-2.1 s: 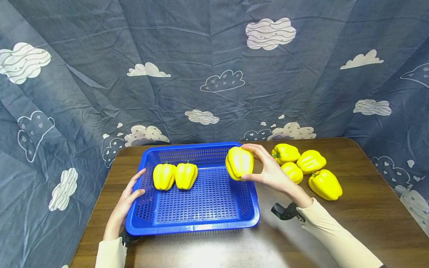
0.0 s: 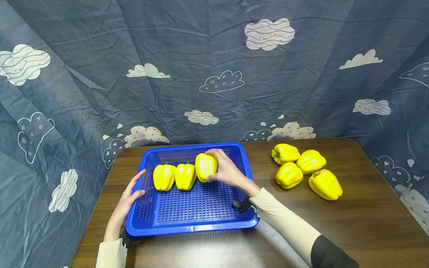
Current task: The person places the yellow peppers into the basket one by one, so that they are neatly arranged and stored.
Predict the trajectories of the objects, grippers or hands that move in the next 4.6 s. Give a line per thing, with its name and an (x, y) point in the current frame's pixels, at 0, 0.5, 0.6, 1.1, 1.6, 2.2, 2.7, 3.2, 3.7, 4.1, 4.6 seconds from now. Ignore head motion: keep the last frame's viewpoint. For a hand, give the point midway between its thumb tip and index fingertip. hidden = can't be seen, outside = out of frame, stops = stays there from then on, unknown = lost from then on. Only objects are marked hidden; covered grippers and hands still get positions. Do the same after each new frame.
right hand: (212, 166) (213, 169) (213, 170) (211, 172) (212, 172) (212, 168) (212, 167) (216, 161) (230, 158) (242, 158) (256, 160)

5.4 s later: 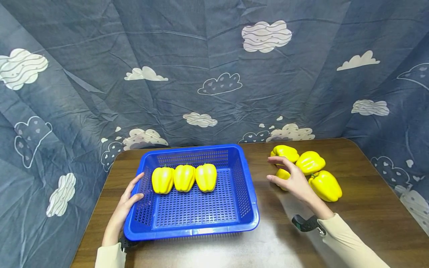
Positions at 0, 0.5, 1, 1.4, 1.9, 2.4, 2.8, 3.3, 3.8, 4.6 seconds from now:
yellow bell pepper: (285, 176) (285, 176) (285, 176) (285, 176) (288, 176) (287, 176) (287, 175) (280, 168) (269, 164) (243, 164)
right hand: (274, 167) (284, 169) (291, 173) (293, 174) (293, 175) (292, 174) (293, 172) (286, 166) (277, 162) (250, 161)

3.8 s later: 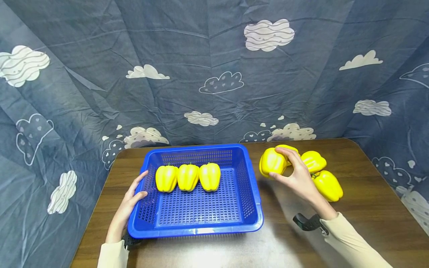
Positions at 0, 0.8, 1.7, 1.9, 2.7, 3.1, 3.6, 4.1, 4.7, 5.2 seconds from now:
yellow bell pepper: (273, 163) (246, 162) (211, 173) (203, 176) (172, 193) (165, 197) (160, 204) (159, 207) (161, 213) (162, 213)
right hand: (279, 161) (252, 160) (216, 171) (207, 175) (176, 190) (169, 194) (164, 201) (163, 204) (167, 208) (167, 204)

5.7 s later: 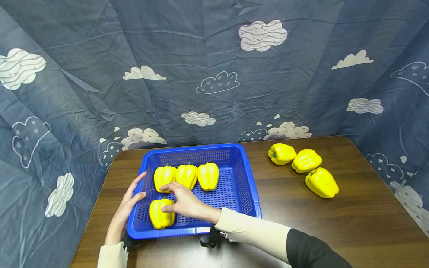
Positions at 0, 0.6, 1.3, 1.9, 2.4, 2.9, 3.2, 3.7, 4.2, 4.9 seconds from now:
right hand: (168, 198) (178, 192) (200, 180) (223, 168) (244, 160) (262, 154) (272, 152) (285, 149) (290, 152) (282, 156)

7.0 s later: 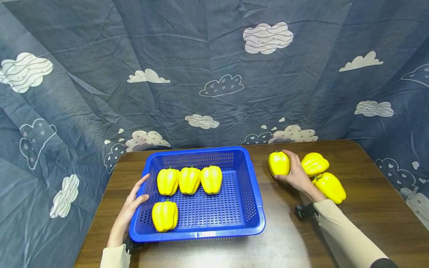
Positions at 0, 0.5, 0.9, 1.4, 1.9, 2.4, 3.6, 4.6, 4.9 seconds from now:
yellow bell pepper: (279, 165) (281, 162) (278, 160) (270, 161) (260, 165) (248, 171) (222, 192) (196, 206) (190, 208)
right hand: (285, 163) (285, 160) (282, 157) (275, 159) (265, 163) (253, 169) (226, 189) (201, 203) (195, 205)

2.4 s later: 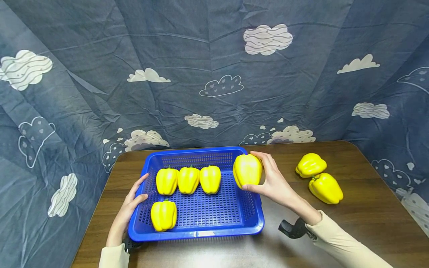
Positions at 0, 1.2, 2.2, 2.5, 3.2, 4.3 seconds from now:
yellow bell pepper: (247, 171) (222, 191) (195, 206) (189, 208) (185, 212) (188, 214)
right hand: (252, 169) (226, 189) (200, 203) (195, 205) (191, 208) (197, 203)

